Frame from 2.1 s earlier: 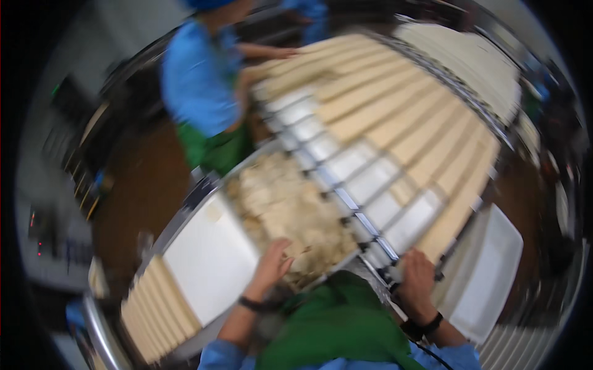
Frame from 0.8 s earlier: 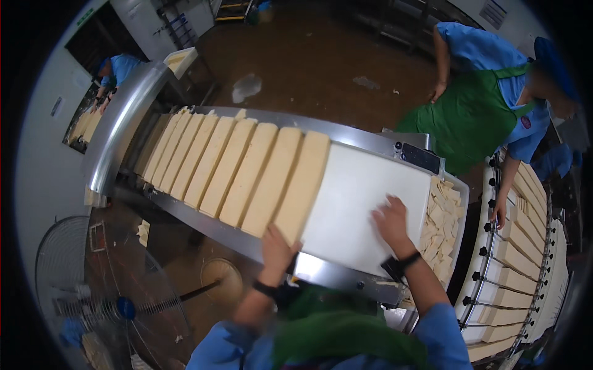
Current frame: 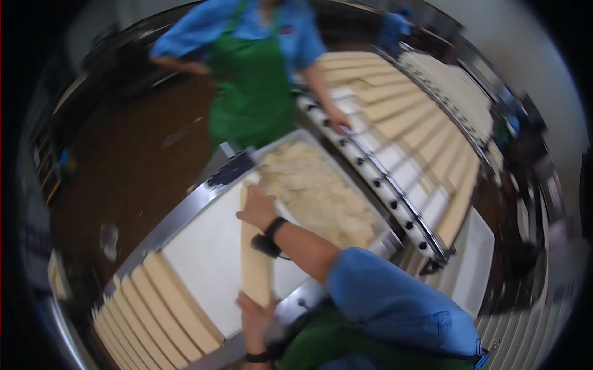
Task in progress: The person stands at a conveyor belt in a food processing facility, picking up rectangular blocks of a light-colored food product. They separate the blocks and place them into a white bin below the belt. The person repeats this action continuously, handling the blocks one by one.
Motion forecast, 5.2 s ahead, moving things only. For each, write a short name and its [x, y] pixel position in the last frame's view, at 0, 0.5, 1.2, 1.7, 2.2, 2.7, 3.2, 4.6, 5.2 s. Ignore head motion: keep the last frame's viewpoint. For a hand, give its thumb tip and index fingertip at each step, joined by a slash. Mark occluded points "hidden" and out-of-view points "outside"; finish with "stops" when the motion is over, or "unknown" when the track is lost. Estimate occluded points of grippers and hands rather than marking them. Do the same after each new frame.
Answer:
long beige block of stacked slices: [256, 245] [399, 220] [443, 204] stops
left hand: [273, 301]/[243, 292] [374, 253]/[376, 235] [405, 241]/[415, 238] [317, 248]/[313, 241] [317, 255]/[314, 251] [330, 262]/[329, 254] [337, 259]/[333, 261] [326, 263]/[324, 264] [283, 290]/[276, 294]
right hand: [244, 215]/[255, 188] [425, 194]/[435, 193] [433, 228]/[435, 216] [420, 238]/[417, 230] [421, 235]/[419, 227] [418, 237]/[417, 228] [419, 235]/[417, 227] [421, 231]/[414, 226] [421, 232]/[420, 226]

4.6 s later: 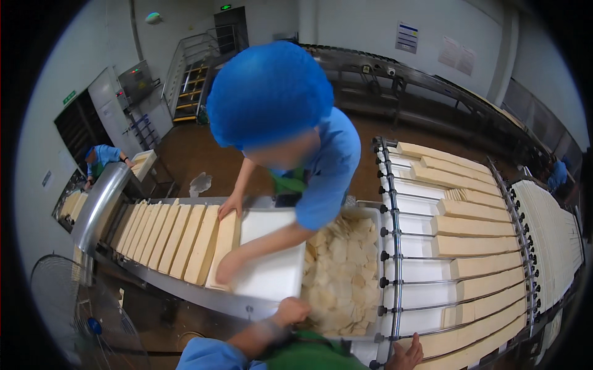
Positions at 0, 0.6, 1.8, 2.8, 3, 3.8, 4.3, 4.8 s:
long beige block of stacked slices: [202, 244] [202, 244] [218, 243] [215, 243] [216, 243] [326, 272] [411, 289] [438, 290]
left hand: [306, 313]/[304, 312] [257, 298]/[252, 296] [223, 289]/[199, 275] [229, 292]/[213, 276] [230, 293]/[215, 276] [282, 289]/[279, 265] [376, 305]/[386, 280] [382, 292]/[394, 275]
right hand: [399, 352]/[398, 344] [397, 352]/[399, 345] [364, 316]/[366, 315] [224, 223]/[234, 210] [227, 225]/[237, 213] [355, 259]/[379, 261] [444, 283]/[447, 291] [397, 300]/[395, 290]

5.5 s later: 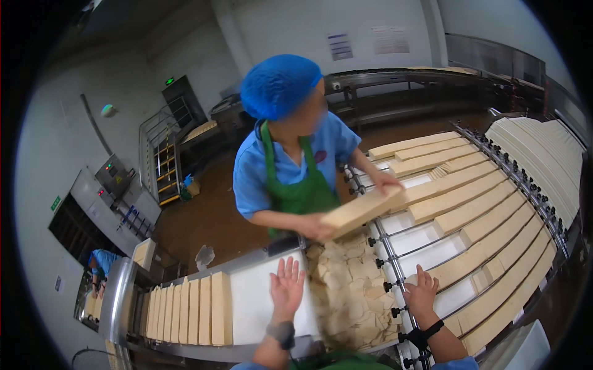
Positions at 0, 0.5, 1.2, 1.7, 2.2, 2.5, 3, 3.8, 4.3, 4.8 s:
long beige block of stacked slices: [221, 309] [221, 309] [221, 309] [236, 308] [242, 308] [245, 308] [310, 302] [418, 256] [428, 255] [432, 251]
long beige block of stacked slices: [205, 311] [205, 311] [205, 311] [205, 311] [205, 311] [205, 311] [205, 311] [205, 311] [205, 311] [234, 309]
left hand: [272, 272]/[281, 259] [318, 282]/[319, 286] [233, 336]/[223, 339] [243, 343]/[228, 339] [256, 344]/[236, 337] [253, 341]/[235, 335] [288, 325]/[275, 309] [381, 269]/[382, 253] [290, 306]/[281, 296] [249, 343]/[226, 336]
right hand: [407, 293]/[408, 287] [386, 300]/[389, 290] [360, 303]/[369, 295] [278, 296]/[279, 291] [227, 283]/[233, 269] [241, 283]/[249, 269] [334, 278]/[357, 270] [418, 253]/[427, 244] [378, 280]/[382, 257] [257, 291]/[261, 283]

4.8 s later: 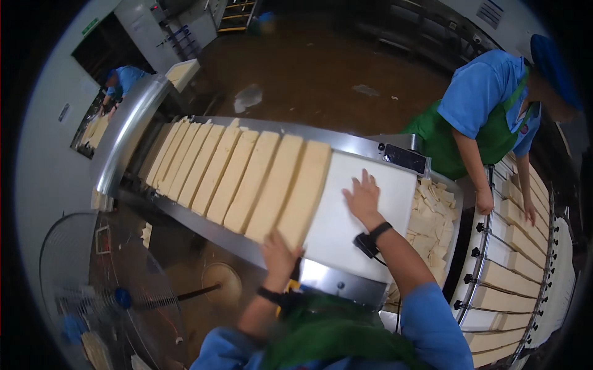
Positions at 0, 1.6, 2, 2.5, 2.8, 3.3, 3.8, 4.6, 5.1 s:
long beige block of stacked slices: [303, 197] [482, 328] [490, 326] [481, 320] [500, 323] [500, 323] hidden hidden hidden
long beige block of stacked slices: [251, 182] [251, 182] [251, 182] [251, 182] [251, 182] [282, 187] [285, 186] [462, 240] [505, 252]
left hand: [300, 249]/[274, 230] [445, 330]/[467, 318] [454, 322]/[468, 317] [453, 308]/[469, 301] [410, 274]/[418, 252] [274, 238]/[252, 223] [282, 240]/[261, 225] [401, 242]/[407, 214] [476, 243]/[486, 231]
right hand: [346, 190]/[353, 181] [493, 314]/[490, 318] [494, 317]/[496, 319] [489, 310]/[498, 316] [467, 282]/[482, 274] [343, 204]/[352, 188] [288, 155]/[303, 142] [473, 232]/[484, 244] [506, 257]/[508, 261]

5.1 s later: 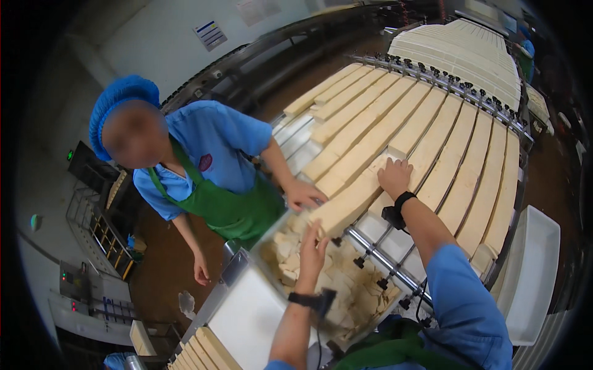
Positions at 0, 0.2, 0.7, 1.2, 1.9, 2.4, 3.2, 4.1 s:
long beige block of stacked slices: [353, 197] [361, 186] [371, 183] [371, 179] [396, 192] stops
long beige block of stacked slices: [218, 351] [218, 351] [218, 351] [218, 351] [228, 358] [238, 344] [423, 341] [460, 304]
left hand: [326, 237]/[319, 220] [334, 222]/[328, 206] [298, 279]/[291, 266] [259, 361]/[244, 362] outside outside/[250, 366] outside [407, 356]/[414, 353]
right hand: [380, 171]/[390, 164] [360, 183]/[363, 172] [331, 217]/[327, 215] [334, 216]/[332, 212] [214, 335]/[209, 321] [229, 319]/[231, 301] [463, 278]/[473, 271] [437, 329]/[455, 303]

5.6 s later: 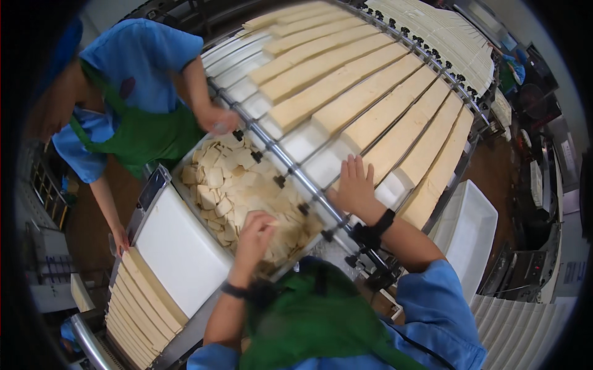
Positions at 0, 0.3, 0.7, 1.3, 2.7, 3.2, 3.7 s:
long beige block of stacked slices: [148, 298] [148, 298] [148, 298] [157, 293] [358, 233] [365, 221] [388, 200]
left hand: [272, 228]/[272, 218] [222, 257]/[216, 244] [174, 325]/[167, 327] [189, 316]/[176, 324] [309, 294]/[320, 272] [303, 266]/[304, 239] [296, 223]/[296, 195]
right hand: [333, 193]/[349, 161] [335, 188]/[349, 158] [231, 280]/[222, 270] [138, 280]/[130, 264] [385, 202]/[399, 195] [326, 265]/[347, 234] [330, 198]/[334, 174]

